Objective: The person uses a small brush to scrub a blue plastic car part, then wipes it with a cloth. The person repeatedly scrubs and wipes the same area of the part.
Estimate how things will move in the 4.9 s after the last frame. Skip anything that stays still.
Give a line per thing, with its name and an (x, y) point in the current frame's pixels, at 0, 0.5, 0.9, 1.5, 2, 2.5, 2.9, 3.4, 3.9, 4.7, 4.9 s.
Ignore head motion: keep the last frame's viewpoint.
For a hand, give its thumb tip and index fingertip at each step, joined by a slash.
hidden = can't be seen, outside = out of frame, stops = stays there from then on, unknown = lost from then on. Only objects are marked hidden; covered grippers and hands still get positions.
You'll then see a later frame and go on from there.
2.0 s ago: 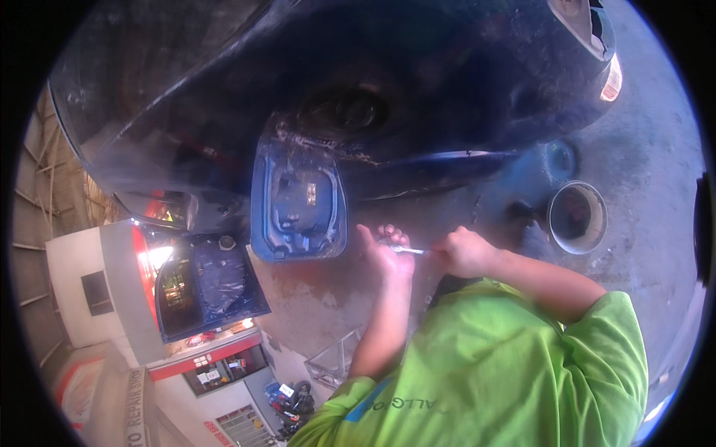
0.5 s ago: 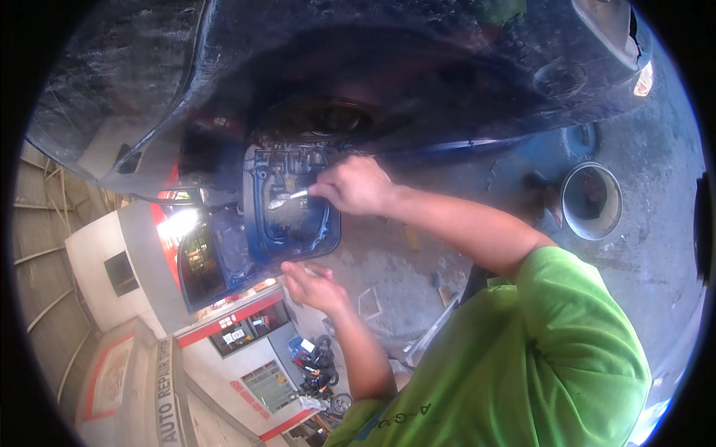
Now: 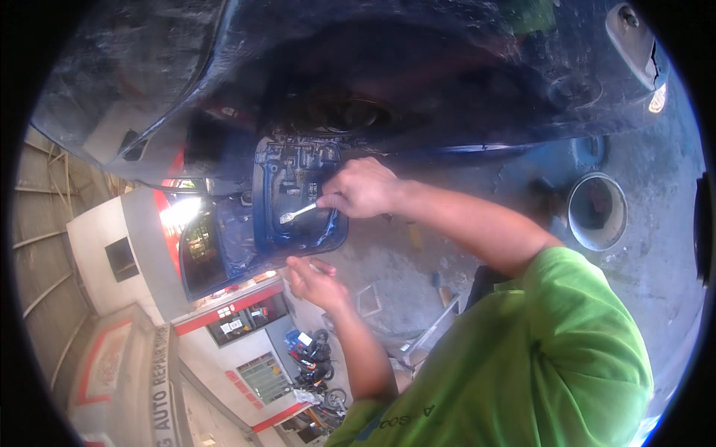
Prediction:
white toothbrush: (315, 206) (329, 216) (347, 205) (341, 216) (345, 220) (355, 202) (363, 177) (357, 238) (356, 228) (360, 228) (352, 233)
blue car fuel door: (300, 201) (298, 204) (300, 207) (300, 207) (306, 200) (308, 188) (315, 183) (316, 174) stops
left hand: (285, 259)/(308, 258) (282, 259)/(300, 250) (282, 262)/(298, 250) (282, 263)/(296, 247) (286, 258)/(308, 249) (289, 252)/(316, 247) (298, 246)/(325, 243) (300, 241)/(324, 232) stops
right hand: (329, 204)/(339, 204) (339, 215)/(351, 215) (347, 207)/(362, 203) (353, 215)/(368, 207) (352, 211)/(369, 207) (356, 209)/(369, 208) (354, 177)/(369, 180) (351, 216)/(366, 239) (348, 222)/(369, 246) (360, 232)/(370, 230) (349, 233)/(362, 233)

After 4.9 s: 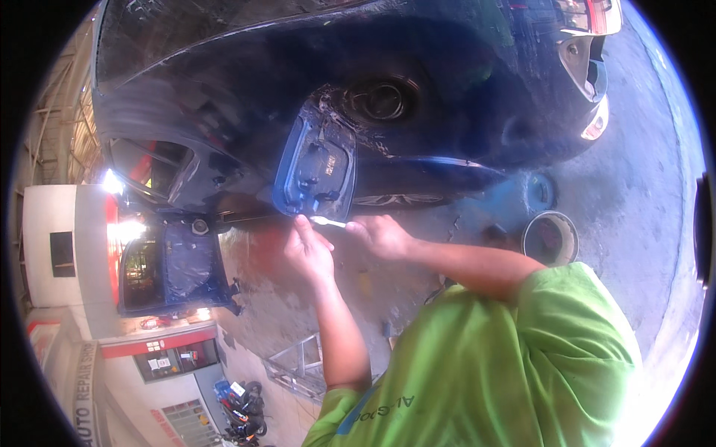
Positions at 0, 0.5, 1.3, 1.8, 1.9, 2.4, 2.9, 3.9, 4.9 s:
white toothbrush: (346, 226) (333, 218) (355, 217) (382, 187) (375, 192) (390, 189) (356, 201) (355, 225) (346, 196)
blue car fuel door: (317, 167) (316, 166) (320, 167) (322, 159) (323, 159) (326, 158) (318, 167) (312, 192) (312, 186)
left hand: (297, 214)/(315, 219) (296, 214)/(320, 218) (308, 206)/(320, 205) (324, 204)/(329, 203) (327, 205)/(331, 203) (328, 206)/(332, 207) (312, 216)/(325, 218) (299, 240)/(319, 241) (301, 238)/(317, 234)
right hand: (347, 223)/(353, 231) (336, 231)/(342, 244) (350, 217)/(357, 227) (372, 192)/(383, 195) (377, 195)/(387, 199) (392, 190)/(402, 195) (357, 197)/(378, 218) (351, 217)/(374, 238) (340, 193)/(364, 215)

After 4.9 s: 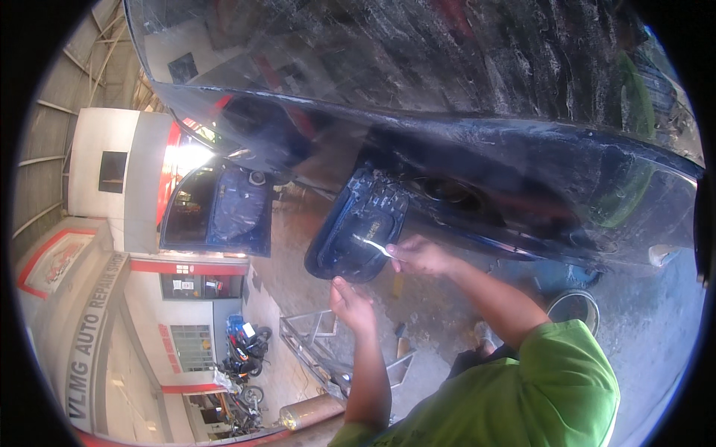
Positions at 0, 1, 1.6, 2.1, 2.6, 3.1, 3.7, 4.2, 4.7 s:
white toothbrush: (385, 251) (373, 245) (367, 236) (378, 222) (381, 221) (407, 221) (405, 219) (402, 230) (393, 212)
blue car fuel door: (357, 227) (358, 226) (356, 225) (357, 226) (360, 224) (372, 226) (370, 225) (368, 224) (364, 220)
left hand: (332, 277)/(349, 272) (331, 275)/(350, 269) (330, 273)/(347, 270) (332, 273)/(349, 269) (338, 269)/(357, 274) (367, 267)/(370, 269) (362, 265)/(368, 266) (357, 264)/(366, 259) (349, 254)/(362, 260)
right hand: (379, 250)/(396, 273) (373, 246)/(397, 258) (374, 238)/(390, 235) (378, 235)/(388, 236) (381, 234)/(390, 236) (406, 223)/(413, 235) (400, 227)/(413, 238) (400, 231)/(402, 257) (381, 221)/(392, 225)

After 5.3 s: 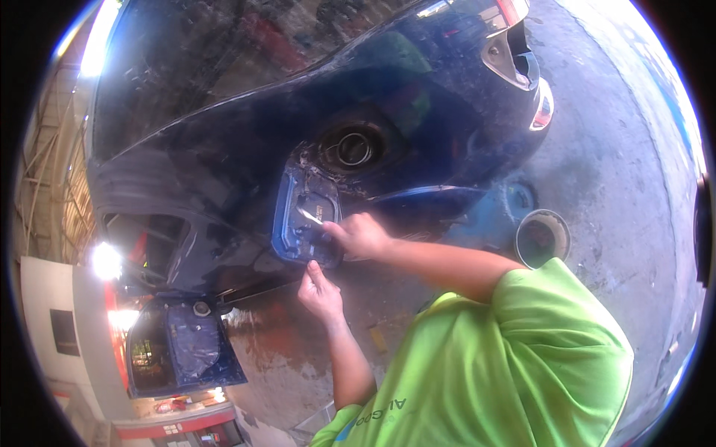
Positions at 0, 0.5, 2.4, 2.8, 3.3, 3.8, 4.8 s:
white toothbrush: (326, 226) (373, 293) (329, 194) (328, 193) (333, 195) (351, 206) (351, 195)
blue car fuel door: (308, 218) (315, 219) (310, 221) (309, 217) (310, 218) (310, 219) (328, 210)
left hand: (310, 261)/(325, 266) (303, 294)/(331, 288) (279, 243)/(286, 243) (278, 239)/(288, 244) (277, 240)/(288, 241) (277, 241)/(287, 239) (326, 226)/(320, 232)
right hand: (329, 224)/(345, 238) (381, 292)/(395, 292) (330, 197)/(341, 209) (331, 196)/(339, 210) (334, 193)/(342, 204) (347, 203)/(356, 223) (352, 196)/(366, 211)

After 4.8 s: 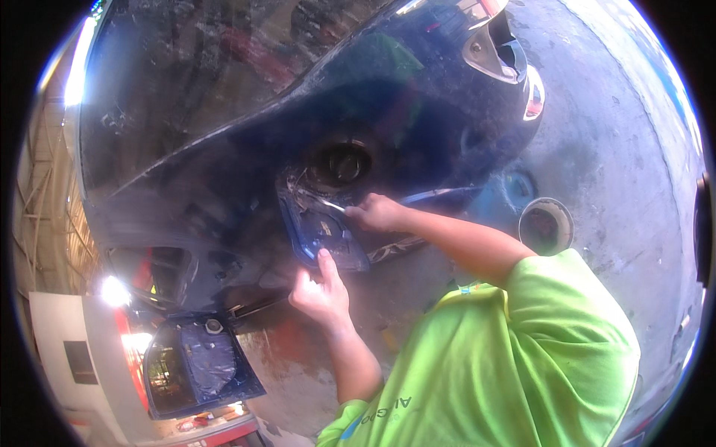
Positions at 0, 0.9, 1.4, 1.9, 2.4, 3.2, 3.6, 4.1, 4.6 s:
white toothbrush: (346, 210) (333, 212) (344, 221) (362, 281) (356, 309) (341, 282) (318, 288) (294, 237) (310, 215)
blue car fuel door: (322, 231) (323, 229) (311, 242) (307, 244) (304, 245) (302, 241) (304, 241) (314, 254) (309, 246)
left hand: (321, 249)/(316, 255) (320, 251)/(312, 251) (293, 271)/(301, 271) (289, 277)/(296, 277) (288, 276)/(293, 273) (270, 282)/(296, 290) (274, 282)/(305, 277) (282, 272)/(308, 271) (280, 271)/(308, 276)
right hand: (346, 211)/(362, 223) (334, 213)/(345, 222) (351, 221)/(360, 245) (352, 266)/(366, 288) (348, 295)/(361, 318) (348, 283)/(358, 286) (311, 284)/(335, 303) (284, 218)/(286, 250) (307, 221)/(326, 236)

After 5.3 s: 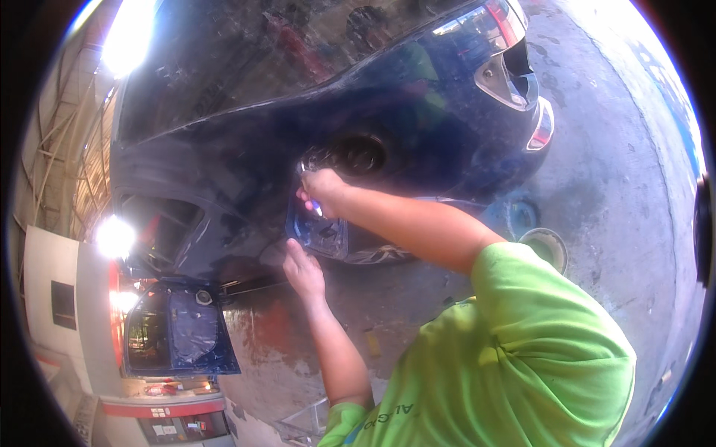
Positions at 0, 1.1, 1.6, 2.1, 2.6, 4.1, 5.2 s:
white toothbrush: (308, 188) (319, 144) (312, 134) (311, 140) (305, 142) (324, 123) (334, 164)
blue car fuel door: (318, 226) (353, 187) (378, 167) (386, 162) (384, 164) (361, 184) (336, 215)
left hand: (287, 239)/(309, 247) (373, 220)/(385, 215) (396, 199)/(415, 200) (401, 194)/(417, 201) (402, 196)/(420, 202) (383, 222)/(400, 224) (348, 248)/(356, 258)
right hand: (305, 178)/(299, 187) (332, 140)/(328, 139) (313, 136)/(316, 134) (314, 137)/(316, 134) (307, 138)/(308, 134) (354, 107)/(325, 116) (367, 155)/(337, 157)

